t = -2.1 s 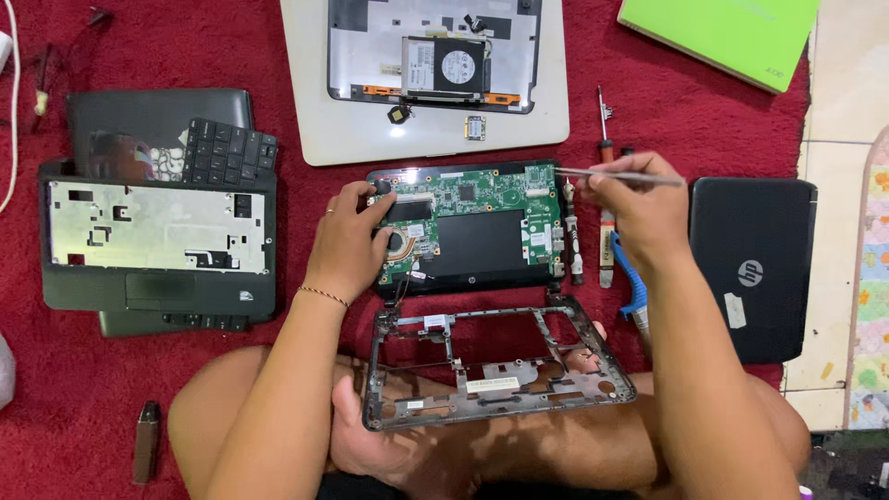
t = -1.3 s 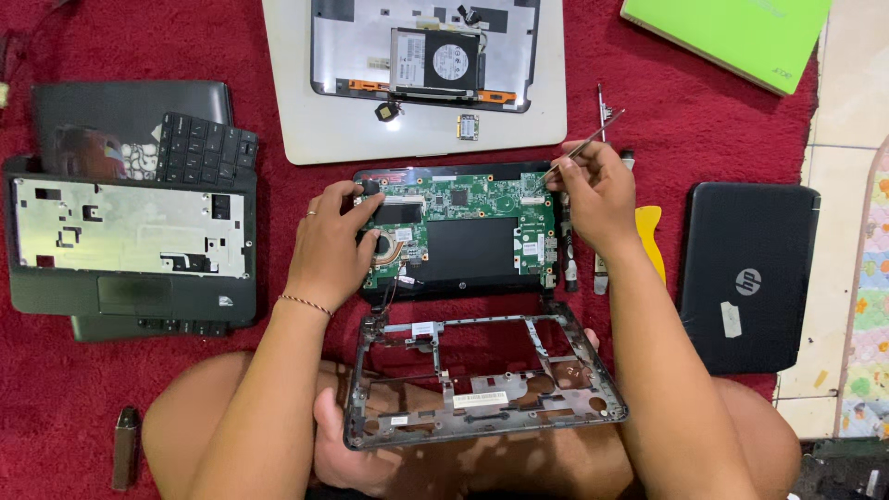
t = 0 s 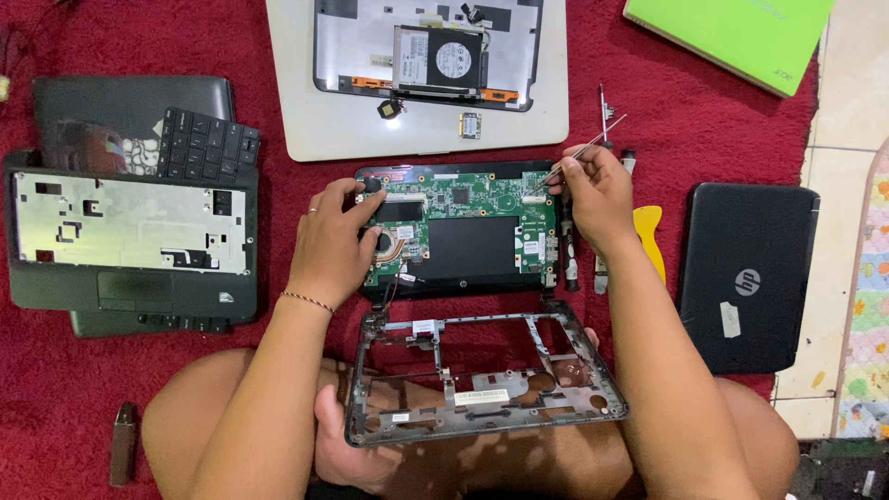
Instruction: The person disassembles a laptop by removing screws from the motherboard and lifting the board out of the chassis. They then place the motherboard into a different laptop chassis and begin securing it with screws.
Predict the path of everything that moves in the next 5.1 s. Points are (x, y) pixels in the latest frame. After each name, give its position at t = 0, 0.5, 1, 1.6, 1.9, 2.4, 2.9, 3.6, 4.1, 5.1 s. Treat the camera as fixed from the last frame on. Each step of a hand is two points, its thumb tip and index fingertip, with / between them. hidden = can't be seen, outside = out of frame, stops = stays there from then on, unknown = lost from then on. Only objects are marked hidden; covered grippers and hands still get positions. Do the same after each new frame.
metal tweezers: (588, 146) (589, 147) (590, 150) (584, 157) (583, 160) (585, 162) (590, 162) (613, 209) (588, 239) hidden
small wireless card with white label: (469, 125) (469, 125) (469, 125) (469, 125) (469, 125) (469, 125) (469, 125) (469, 125) (469, 125) (550, 203)
right hand: (568, 160)/(567, 154) (570, 160)/(568, 155) (568, 162)/(568, 157) (570, 161)/(570, 159) (571, 165)/(572, 159) (573, 166)/(574, 160) (571, 168)/(574, 164) (605, 214)/(613, 195) (582, 239)/(587, 218) (545, 221)/(544, 204)

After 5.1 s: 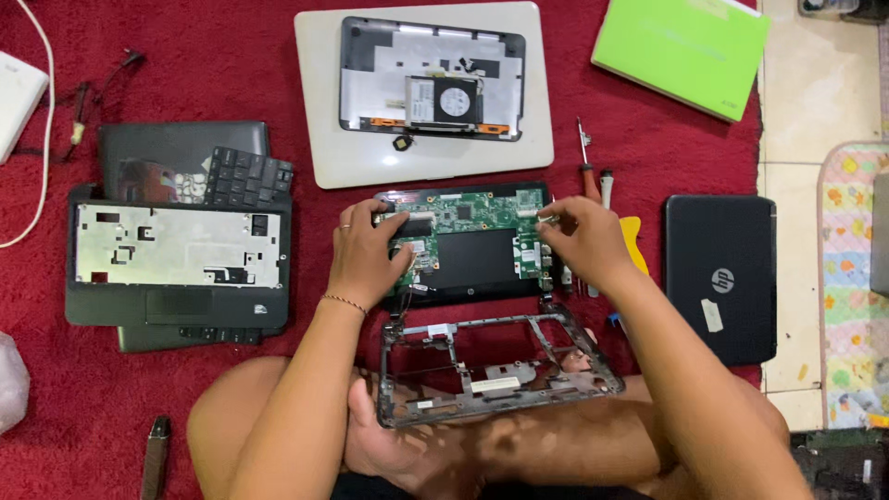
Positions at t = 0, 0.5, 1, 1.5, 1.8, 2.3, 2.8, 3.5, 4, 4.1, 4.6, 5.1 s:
small wireless card with white label: (545, 215) (532, 220) stops
black and silver precision screwdriver: (567, 274) hidden hidden hidden hidden hidden hidden hidden (564, 248) (563, 246) (628, 199) (601, 250)
left hand: (408, 249)/(407, 219) (411, 256)/(409, 220) (412, 255)/(409, 219) (410, 255)/(409, 220) (411, 256)/(409, 221) (411, 256)/(409, 220) (410, 256)/(408, 219) (408, 259)/(407, 221) (384, 243)/(383, 217) (357, 242)/(356, 222) (319, 269)/(324, 263) (356, 265)/(358, 254)
right hand: (541, 231)/(540, 216) (538, 227)/(545, 213) (538, 230)/(541, 222) (535, 228)/(545, 221) (534, 227)/(545, 221) (532, 226)/(531, 215) (532, 229)/(531, 215) (530, 236)/(526, 214) (577, 278)/(577, 259) (567, 278)/(573, 254) (650, 240)/(647, 229) (612, 255)/(625, 245)

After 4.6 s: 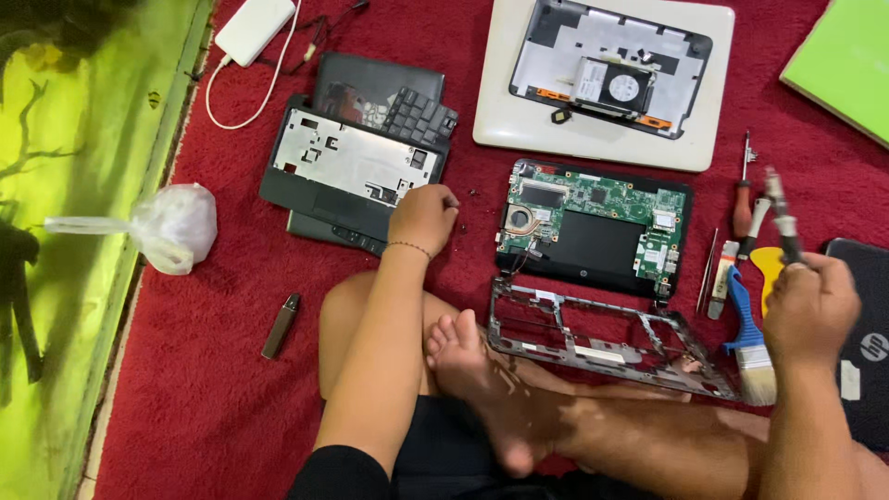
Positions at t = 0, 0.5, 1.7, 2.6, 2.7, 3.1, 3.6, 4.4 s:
black and silver precision screwdriver: (785, 225) (758, 249) (690, 260) (691, 260) (693, 261) (730, 264) (748, 234) (737, 238)
tiny screw: hidden hidden (590, 231) (590, 234) (593, 237) (619, 230) hidden hidden
left hand: (451, 212)/(455, 208) (480, 220)/(483, 212) (580, 239)/(570, 226) (579, 245)/(570, 231) (581, 248)/(572, 234) (580, 244)/(577, 229) (589, 251)/(599, 241) (626, 242)/(644, 233)
right hand: (795, 278)/(795, 266) (761, 264)/(780, 257) (703, 263)/(725, 262) (704, 262)/(729, 263) (705, 262)/(731, 263) (742, 265)/(766, 268) (752, 233)/(774, 227) (731, 238)/(750, 232)

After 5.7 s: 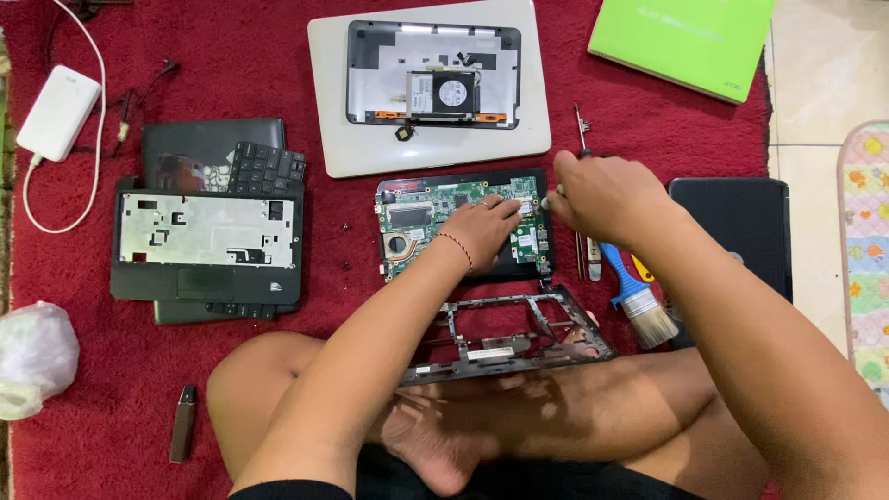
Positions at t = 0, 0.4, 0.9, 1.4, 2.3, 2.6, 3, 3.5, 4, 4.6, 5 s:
black and silver precision screwdriver: (556, 199) (552, 196) (549, 201) (552, 198) (555, 193) (549, 198) (552, 198) (595, 220) (550, 255) (548, 265) (572, 214)
tiny screw: hidden hidden hidden hidden hidden hidden hidden (412, 233) (452, 238) (459, 256) hidden
left hand: (491, 255)/(513, 220) (492, 254)/(510, 223) (336, 261)/(337, 259) (369, 248)/(372, 239) (370, 246)/(364, 245) (370, 246)/(365, 245) (370, 248)/(369, 246) (405, 247)/(402, 235) (453, 250)/(443, 235) (456, 264)/(450, 248) (398, 225)/(401, 223)
right hand: (558, 197)/(570, 180) (550, 197)/(567, 178) (558, 188)/(584, 192) (561, 192)/(584, 187) (552, 197)/(569, 177) (556, 206)/(566, 188) (552, 205)/(561, 189) (589, 224)/(613, 214) (548, 251)/(578, 248) (544, 262)/(573, 256) (569, 213)/(589, 202)

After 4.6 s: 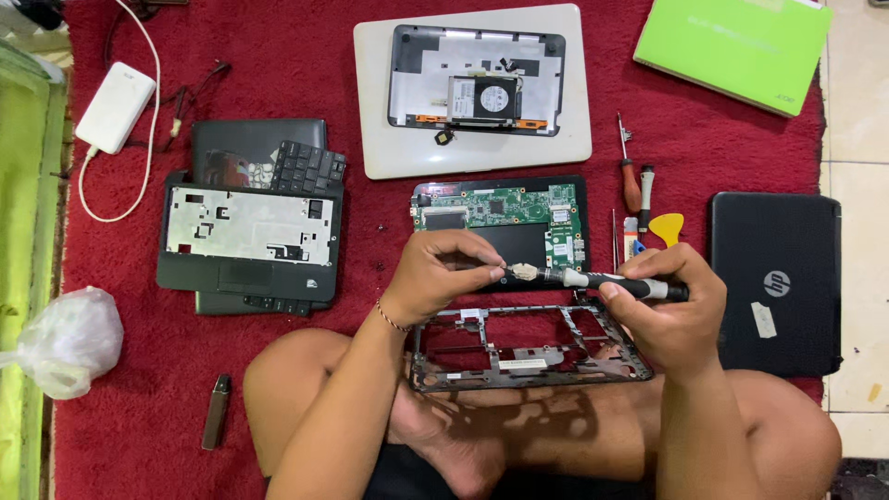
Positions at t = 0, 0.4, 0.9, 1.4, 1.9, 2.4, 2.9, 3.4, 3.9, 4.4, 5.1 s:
black and silver precision screwdriver: (597, 282) (617, 229) (604, 221) (600, 221) (577, 206) (576, 205) (578, 204) (575, 205) (576, 201) (574, 202) (571, 211)
left hand: (500, 276)/(494, 259) (438, 233)/(442, 231) (414, 215)/(415, 212) (424, 234)/(415, 213) (426, 255)/(411, 229) (431, 263)/(410, 221) (433, 265)/(421, 222) (433, 267)/(424, 222) (433, 267)/(429, 225) stops
right hand: (593, 279)/(624, 274) (614, 228)/(636, 217) (595, 227)/(608, 216) (593, 227)/(604, 215) (574, 210)/(596, 202) (579, 213)/(603, 206) (576, 208)/(597, 202) (570, 214)/(591, 202) (579, 207)/(599, 200) (577, 207)/(601, 203) (578, 221)/(585, 204)

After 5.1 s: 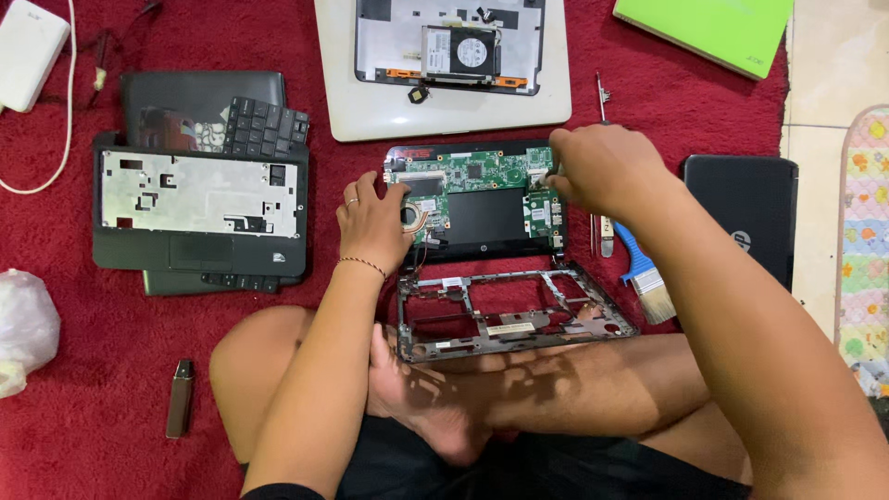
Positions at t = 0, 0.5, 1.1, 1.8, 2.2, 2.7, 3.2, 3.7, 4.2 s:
small wireless card with white label: (538, 178) (538, 178) (538, 178) (538, 178) (538, 178) (538, 178) (588, 209) hidden hidden
black and silver precision screwdriver: (551, 174) (595, 183) (566, 202) (572, 193) stops
green laptop motherboard: (474, 186) (474, 186) (474, 186) (474, 186) (474, 186) (478, 187) (508, 206) (518, 284) (504, 319)
left hand: (409, 235)/(404, 194) (407, 234)/(403, 191) (393, 227)/(386, 206) (374, 239)/(379, 230) (392, 246)/(385, 219) (395, 242)/(388, 210) (395, 255)/(385, 226) (383, 313)/(386, 301) (408, 304)/(391, 288)
right hand: (562, 182)/(568, 165) (592, 196)/(603, 180) (580, 237)/(574, 228) (575, 238)/(582, 225) (581, 229)/(590, 222) (554, 223)/(565, 190) (594, 225)/(604, 214) (603, 280)/(609, 263) (616, 311)/(608, 302)

